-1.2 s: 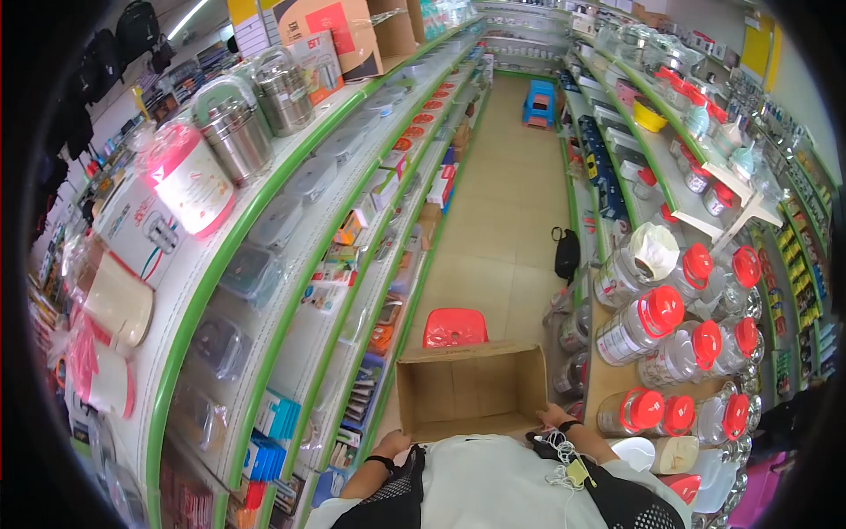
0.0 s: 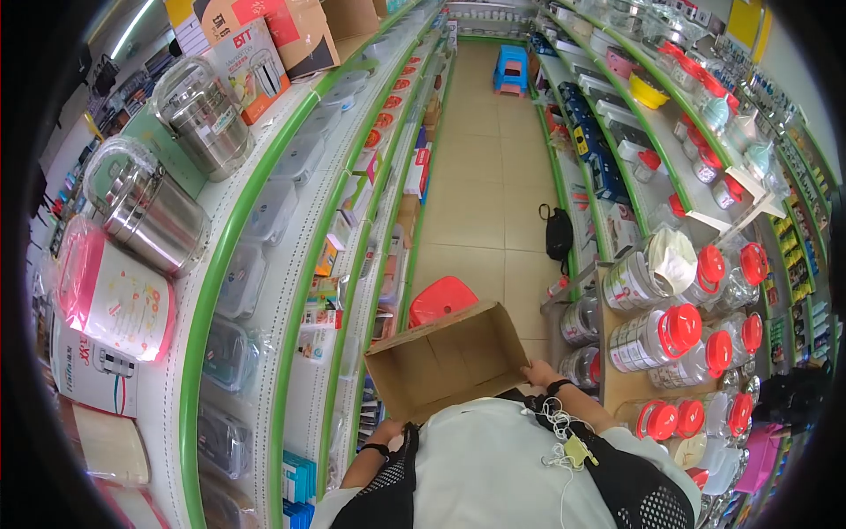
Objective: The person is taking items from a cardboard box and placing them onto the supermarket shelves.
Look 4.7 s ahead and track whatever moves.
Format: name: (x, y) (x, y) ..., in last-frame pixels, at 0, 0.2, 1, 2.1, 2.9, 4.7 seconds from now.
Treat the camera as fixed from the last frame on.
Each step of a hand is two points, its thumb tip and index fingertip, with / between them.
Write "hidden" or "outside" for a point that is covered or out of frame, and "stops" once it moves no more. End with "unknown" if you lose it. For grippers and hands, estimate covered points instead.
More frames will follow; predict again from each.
open brown cardboard box: (447, 361) (446, 359) (498, 302) (470, 278) (473, 244) (481, 227)
left hand: (404, 417)/(401, 417) (410, 411)/(405, 420) (473, 349)/(463, 356) (445, 316)/(446, 332) (501, 261)/(506, 270) (520, 345)/(523, 345)
right hand: (522, 366)/(523, 363) (522, 355)/(522, 352) (566, 287)/(566, 289) (522, 236)/(523, 236) (497, 173)/(492, 174) (527, 216)/(524, 218)

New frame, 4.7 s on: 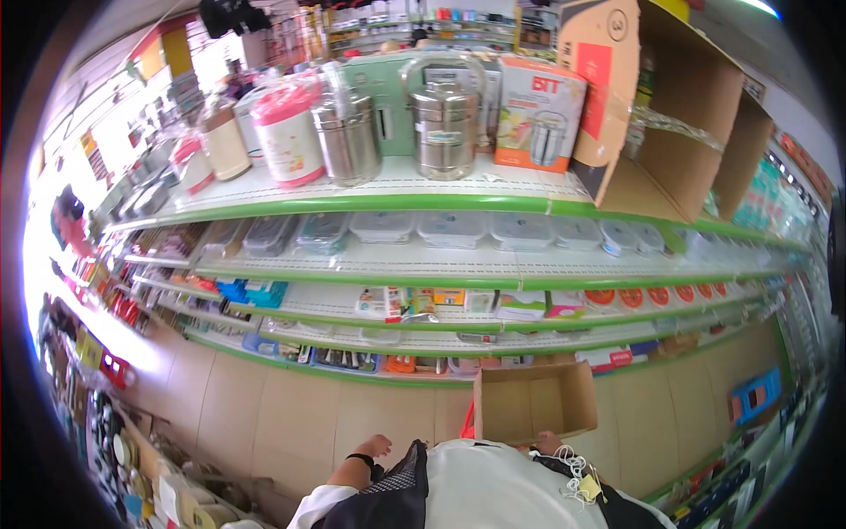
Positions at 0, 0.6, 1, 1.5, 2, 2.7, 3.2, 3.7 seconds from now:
left hand: (390, 441)/(392, 444) (397, 485)/(400, 487) (404, 475)/(406, 475) (387, 484)/(391, 484) (325, 454)/(330, 454) (304, 444)/(305, 443) (287, 445)/(288, 445) (295, 462)/(299, 462)
right hand: (534, 444)/(533, 441) (539, 457)/(542, 438) (543, 455)/(544, 438) (543, 450)/(546, 438) (510, 449)/(512, 444) (472, 436)/(475, 435) (474, 424)/(473, 428) (472, 442)/(475, 440)

